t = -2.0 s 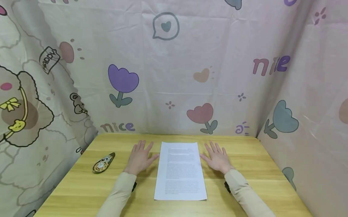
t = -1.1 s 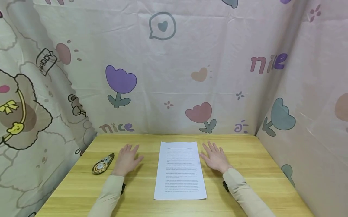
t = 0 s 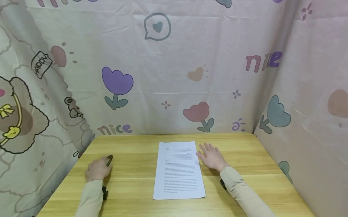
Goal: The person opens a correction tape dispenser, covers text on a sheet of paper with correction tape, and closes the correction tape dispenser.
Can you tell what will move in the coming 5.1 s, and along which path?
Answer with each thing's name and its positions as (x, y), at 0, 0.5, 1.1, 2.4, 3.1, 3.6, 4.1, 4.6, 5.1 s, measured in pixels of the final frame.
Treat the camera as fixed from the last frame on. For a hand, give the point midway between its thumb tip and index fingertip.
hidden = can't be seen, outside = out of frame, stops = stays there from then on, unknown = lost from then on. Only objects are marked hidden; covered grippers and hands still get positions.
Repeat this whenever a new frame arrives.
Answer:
correction tape dispenser: (104, 164) (107, 162) (122, 154) (149, 155) (159, 159) (168, 160) (172, 158) (177, 154) (179, 154)
small dark dispenser cap: (110, 157) (110, 157) (123, 150) (147, 146) (153, 146) (160, 149) (161, 150) stops
left hand: (103, 163) (102, 163) (117, 155) (148, 150) (154, 146) (162, 150) (165, 151) (167, 152) (170, 153)

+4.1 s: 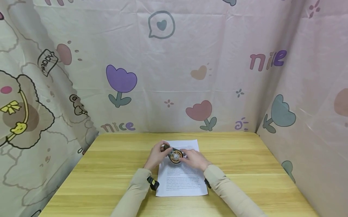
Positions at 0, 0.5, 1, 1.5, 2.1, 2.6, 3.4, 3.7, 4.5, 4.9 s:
correction tape dispenser: (175, 156) (180, 152) (182, 152) (183, 154) (183, 152) (185, 150) (187, 145) stops
small dark dispenser cap: (164, 148) (165, 148) (166, 148) (166, 150) (165, 150) (157, 148) (148, 151) (147, 152) hidden hidden
left hand: (167, 149) (170, 149) (173, 151) (173, 154) (172, 152) (163, 148) (149, 154) (147, 155) stops
right hand: (176, 156) (177, 151) (176, 151) (175, 155) (176, 153) (179, 151) (182, 149) (183, 147) (183, 147) (181, 149)

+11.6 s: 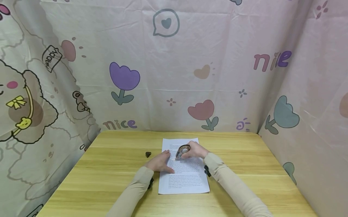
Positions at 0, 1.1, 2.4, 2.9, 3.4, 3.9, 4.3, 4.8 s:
correction tape dispenser: (183, 150) (185, 151) (187, 150) (188, 150) (189, 151) (190, 150) (191, 151) (193, 150)
right hand: (179, 157) (181, 157) (183, 157) (184, 157) (185, 157) (187, 157) stops

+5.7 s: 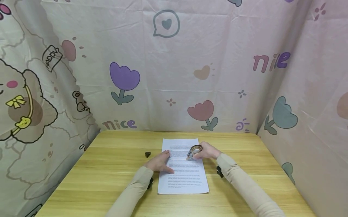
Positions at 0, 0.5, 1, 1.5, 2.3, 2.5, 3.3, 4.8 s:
correction tape dispenser: (195, 151) (195, 151) (196, 151) (195, 150) (190, 147) (189, 147) (187, 148) (185, 148)
small dark dispenser cap: (147, 154) (147, 154) (147, 154) (147, 154) hidden hidden hidden (168, 150)
right hand: (192, 157) (192, 157) (193, 157) (191, 156) (184, 153) (184, 153) (182, 153) (178, 153)

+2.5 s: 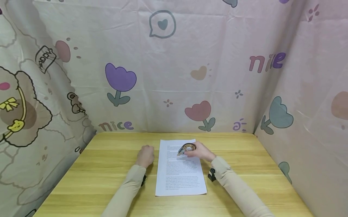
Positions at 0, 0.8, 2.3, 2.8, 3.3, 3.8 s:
correction tape dispenser: (187, 148) (185, 149) (182, 149) (181, 150) (180, 151) (173, 153)
small dark dispenser cap: hidden hidden (166, 151) (166, 151) (165, 152) (162, 145)
left hand: (147, 157) (144, 156) (170, 154) (170, 155) (170, 156) (166, 147)
right hand: (181, 154) (179, 154) (176, 154) (175, 155) (174, 156) (171, 155)

